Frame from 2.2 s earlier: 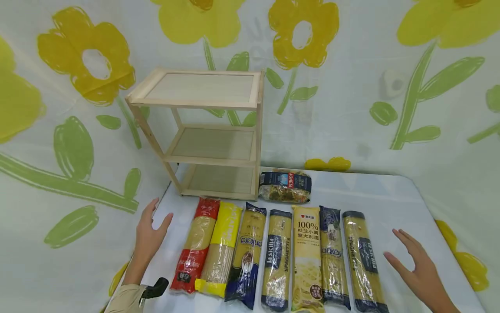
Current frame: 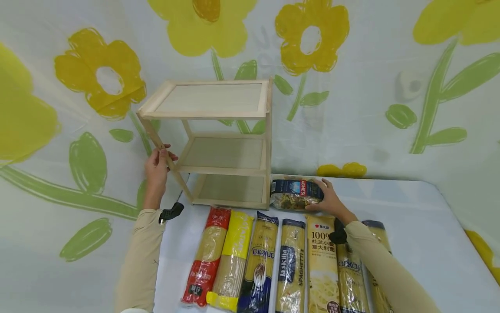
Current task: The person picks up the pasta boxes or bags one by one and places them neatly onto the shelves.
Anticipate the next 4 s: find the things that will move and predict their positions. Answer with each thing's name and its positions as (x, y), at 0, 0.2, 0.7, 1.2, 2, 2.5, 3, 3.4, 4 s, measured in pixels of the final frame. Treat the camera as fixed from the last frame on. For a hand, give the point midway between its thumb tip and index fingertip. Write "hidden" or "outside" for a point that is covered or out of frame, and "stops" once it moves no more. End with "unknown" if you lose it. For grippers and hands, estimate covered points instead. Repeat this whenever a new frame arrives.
Agnesi pasta bag with navy label: (297, 194) (296, 193) (294, 194) (295, 193) (310, 186) (313, 185) (318, 179) (323, 167) (327, 136)
right hand: (309, 193) (305, 193) (304, 195) (304, 193) (319, 187) (324, 186) (333, 179) (339, 166) (347, 134)

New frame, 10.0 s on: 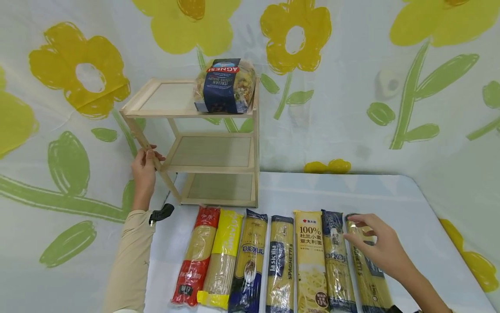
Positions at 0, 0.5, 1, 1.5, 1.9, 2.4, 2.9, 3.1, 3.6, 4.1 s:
La Sicilia spaghetti pack: (367, 265) (367, 265) (367, 264) (366, 266) (369, 262) (367, 251) (356, 231) (348, 221) (338, 166) (315, 113)
right hand: (345, 228) (363, 252) (370, 276) (369, 274) (367, 267) (366, 249) (364, 227) (361, 214) (351, 166) (323, 116)

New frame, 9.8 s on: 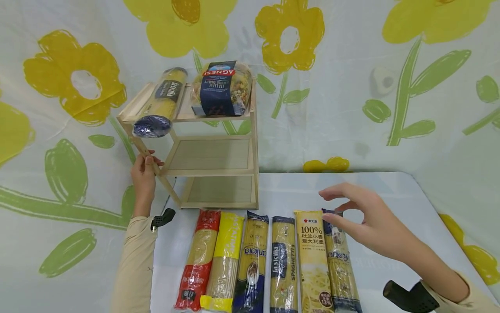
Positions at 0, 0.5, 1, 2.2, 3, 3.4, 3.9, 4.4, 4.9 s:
spaghetti pack with navy ends and chef picture: (339, 261) (339, 261) (339, 261) (338, 260) (339, 256) (343, 254) (339, 251) (319, 255) (296, 253)
right hand: (321, 208) (345, 236) (347, 244) (339, 276) (344, 270) (346, 267) (345, 263) (330, 270) (309, 268)

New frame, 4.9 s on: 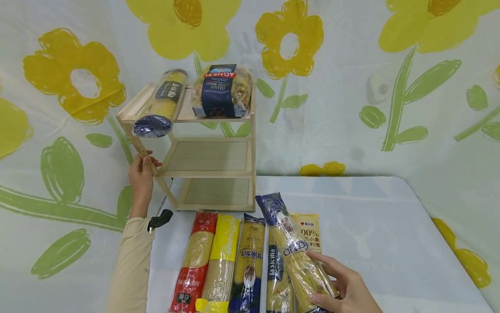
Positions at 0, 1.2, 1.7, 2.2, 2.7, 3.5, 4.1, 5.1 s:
spaghetti pack with navy ends and chef picture: (297, 253) (243, 192) (239, 174) (236, 163) (237, 158) stops
right hand: (307, 270) (247, 208) (237, 185) (228, 172) (230, 163) (234, 173) (257, 180) (289, 222)

